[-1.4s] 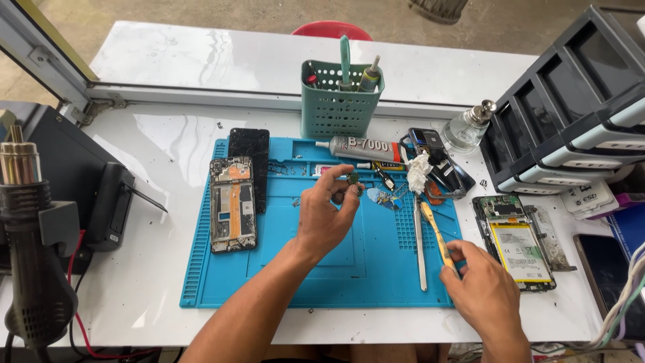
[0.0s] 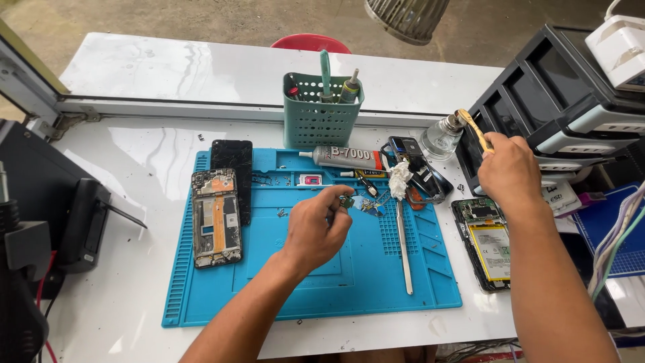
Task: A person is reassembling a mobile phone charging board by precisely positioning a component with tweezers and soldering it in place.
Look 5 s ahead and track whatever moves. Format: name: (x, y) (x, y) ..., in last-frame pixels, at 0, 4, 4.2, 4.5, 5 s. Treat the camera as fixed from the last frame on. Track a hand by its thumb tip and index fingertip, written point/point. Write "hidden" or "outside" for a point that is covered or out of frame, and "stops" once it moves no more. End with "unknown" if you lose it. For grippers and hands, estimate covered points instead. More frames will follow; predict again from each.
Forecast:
yellow toothbrush: (485, 143) (489, 146) (488, 147) (485, 149) (458, 145)
small green charging board: (343, 203) hidden hidden (396, 345) (350, 170)
right hand: (492, 154)/(487, 137) (491, 156)/(494, 149) (489, 155)/(493, 143) (486, 155)/(488, 142) (454, 162)/(459, 146)

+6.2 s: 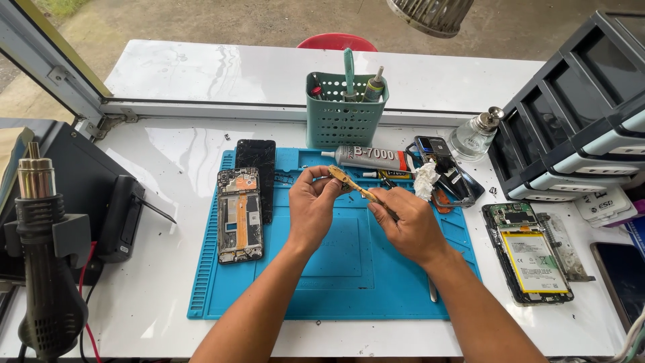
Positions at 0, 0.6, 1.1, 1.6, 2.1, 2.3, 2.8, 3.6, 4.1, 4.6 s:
left hand: (338, 179)/(336, 171) (326, 171)/(329, 168) (331, 173)/(335, 172) (330, 174)/(336, 171) (331, 175)/(336, 171) (331, 175)/(336, 171) (330, 174)/(334, 171) (329, 175)/(333, 171) stops

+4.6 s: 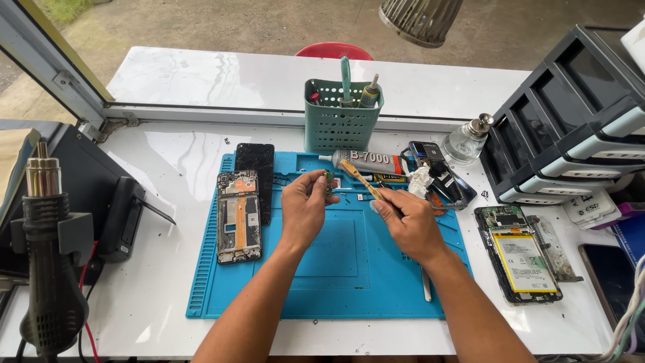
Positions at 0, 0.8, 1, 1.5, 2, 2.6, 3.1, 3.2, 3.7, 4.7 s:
right hand: (376, 197)/(372, 192) (368, 202)/(367, 194) (367, 201)/(365, 194) (363, 199)/(365, 203) (370, 197)/(367, 187) (367, 201)/(364, 192) stops

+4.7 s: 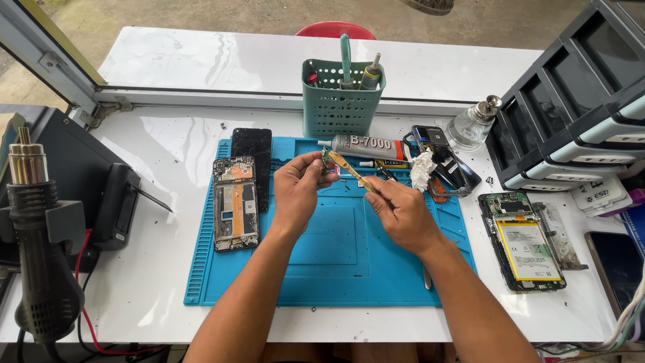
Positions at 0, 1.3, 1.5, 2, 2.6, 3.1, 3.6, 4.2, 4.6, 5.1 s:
yellow toothbrush: (367, 185) (369, 186) (381, 179) (369, 184) (373, 182) (371, 183) (365, 188) (379, 176) (367, 188) (379, 178)
left hand: (317, 162)/(325, 154) (333, 173)/(336, 158) (331, 172)/(333, 158) (331, 173)/(333, 160) (327, 170)/(331, 158) stops
right hand: (368, 190)/(363, 178) (370, 191)/(365, 183) (379, 184)/(376, 174) (369, 188)/(363, 178) (373, 185)/(367, 180) (372, 186)/(366, 180) (367, 191)/(360, 185) (380, 181)/(374, 174) (367, 190)/(361, 184) (377, 183)/(372, 175)

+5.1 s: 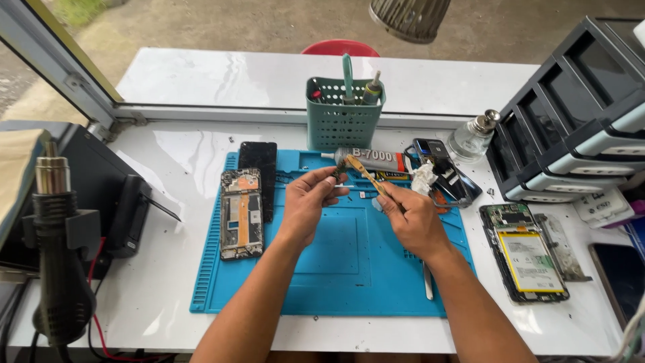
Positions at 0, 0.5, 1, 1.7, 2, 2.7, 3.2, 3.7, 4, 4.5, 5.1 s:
yellow toothbrush: (380, 189) (371, 193) (372, 194) (384, 185) (381, 189) (385, 191) (382, 194) (372, 197) (390, 182) (461, 170) (462, 257)
left hand: (331, 180)/(336, 168) (330, 179)/(335, 169) (330, 179)/(333, 169) (325, 177)/(329, 166) (327, 178)/(331, 168) (331, 180)/(335, 169) (333, 180)/(337, 168) (334, 178)/(338, 167) (335, 177)/(339, 167) (331, 178)/(337, 172) (336, 180)/(341, 186)
right hand: (379, 193)/(374, 186) (372, 198)/(367, 190) (371, 201)/(365, 196) (388, 192)/(385, 182) (380, 196)/(376, 186) (384, 192)/(377, 184) (381, 194)/(375, 189) (373, 201)/(367, 196) (391, 192)/(385, 184) (452, 190)/(455, 177) (471, 275)/(474, 255)

